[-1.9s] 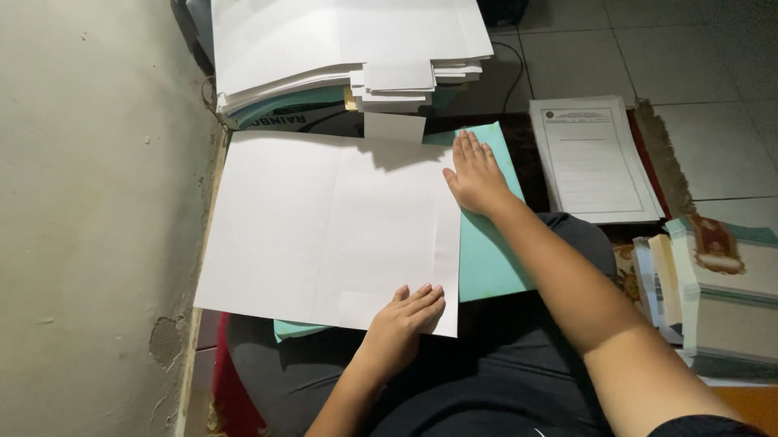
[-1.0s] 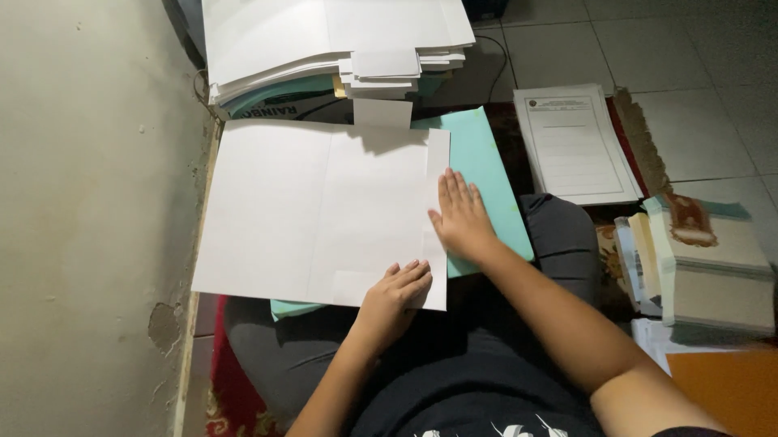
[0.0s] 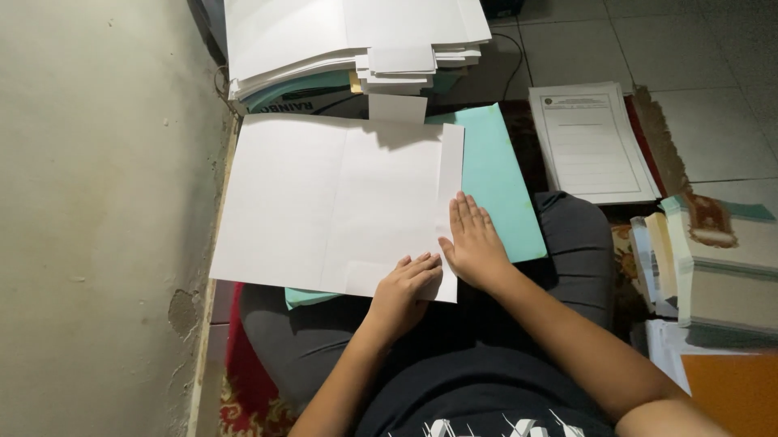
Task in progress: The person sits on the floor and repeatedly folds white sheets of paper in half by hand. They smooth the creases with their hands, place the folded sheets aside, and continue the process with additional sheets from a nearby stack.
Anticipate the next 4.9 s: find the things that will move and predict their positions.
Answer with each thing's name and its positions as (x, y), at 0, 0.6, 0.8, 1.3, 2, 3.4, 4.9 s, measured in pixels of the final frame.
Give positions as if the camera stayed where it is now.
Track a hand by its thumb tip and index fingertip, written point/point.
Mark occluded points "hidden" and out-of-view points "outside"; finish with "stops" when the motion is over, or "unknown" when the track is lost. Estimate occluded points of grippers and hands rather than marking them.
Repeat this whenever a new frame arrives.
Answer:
white sheet of paper: (340, 204) (338, 205) (339, 205) (331, 235) (413, 199) (407, 209) (411, 213)
left hand: (424, 294)/(444, 269) (422, 295)/(441, 265) (423, 292)/(444, 263) (347, 336)/(394, 298) (311, 176)/(310, 170) (392, 200)/(356, 167) (386, 227)/(344, 203)
right hand: (440, 237)/(453, 203) (434, 156)/(453, 130) (435, 181)/(453, 152) (518, 216)/(502, 201) (501, 174)/(513, 157) (463, 208)/(485, 171) (460, 194)/(476, 161)

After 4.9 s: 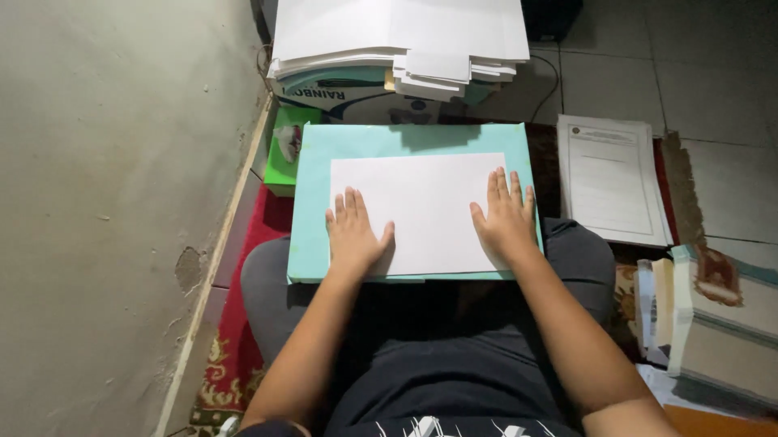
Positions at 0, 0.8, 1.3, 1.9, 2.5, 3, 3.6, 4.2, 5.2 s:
white sheet of paper: (421, 216) (418, 220) (416, 225) (413, 222) (416, 219) (415, 221) (432, 252) (423, 253) (417, 259)
left hand: (394, 225)/(357, 195) (387, 137)/(365, 114) (397, 164)/(380, 141) (370, 180)/(347, 161) (410, 155)/(398, 133) (406, 128)/(386, 108) (387, 234)/(376, 205) (416, 183)/(400, 154) (406, 157)/(400, 136)
right hand: (471, 206)/(492, 177) (432, 137)/(448, 112) (446, 128)/(458, 108) (445, 178)/(467, 156) (428, 143)/(438, 144) (426, 122)/(440, 108) (484, 188)/(492, 161) (444, 177)/(460, 153) (455, 174)/(469, 156)

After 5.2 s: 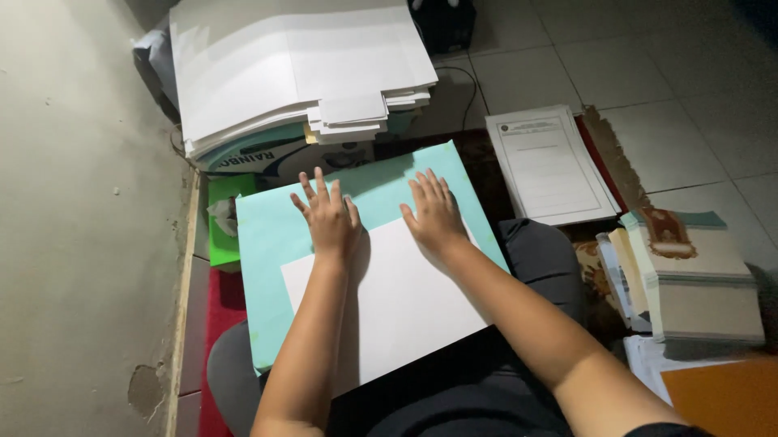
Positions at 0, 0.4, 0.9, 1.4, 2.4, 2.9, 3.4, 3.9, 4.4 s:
white sheet of paper: (387, 301) (390, 296) (381, 285) (366, 252) (370, 255) (370, 258) (372, 252) (367, 265) (369, 266)
left hand: (346, 200)/(335, 181) (343, 205)/(332, 185) (361, 209)/(333, 190) (350, 220)/(328, 198) (340, 222)/(329, 199) (312, 232)/(285, 217) (377, 238)/(366, 211) (320, 198)/(299, 182) (297, 187)/(264, 180)
right hand: (399, 205)/(408, 183) (467, 270)/(466, 250) (485, 269)/(482, 239) (465, 263)/(460, 239) (352, 232)/(352, 200) (407, 208)/(421, 179) (380, 223)/(383, 192) (378, 190)/(393, 164) (396, 166)/(415, 141)

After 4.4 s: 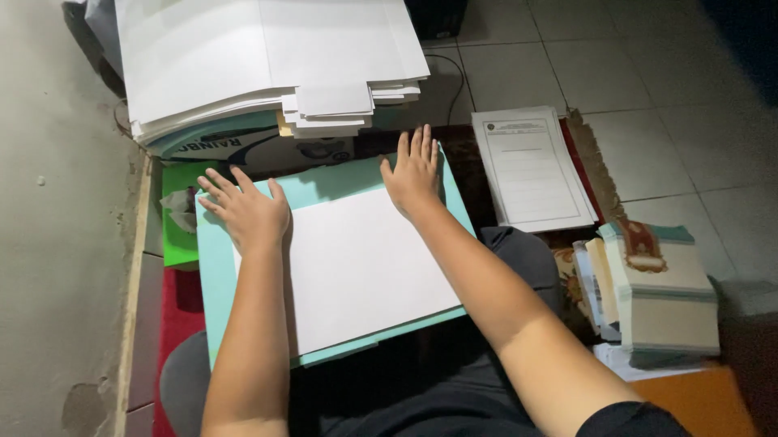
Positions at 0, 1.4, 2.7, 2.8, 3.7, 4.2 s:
white sheet of paper: (350, 269) (354, 293) (364, 307) (366, 306) (358, 305) (359, 316)
left hand: (272, 181)/(234, 171) (328, 223)/(299, 200) (270, 237)/(233, 220) (282, 232)/(250, 211) (264, 217)/(227, 190) (351, 366)/(369, 339)
right hand: (384, 162)/(405, 136) (334, 230)/(340, 193) (411, 257)/(429, 220) (391, 244)/(408, 208) (398, 220)/(402, 184) (429, 206)/(427, 182)

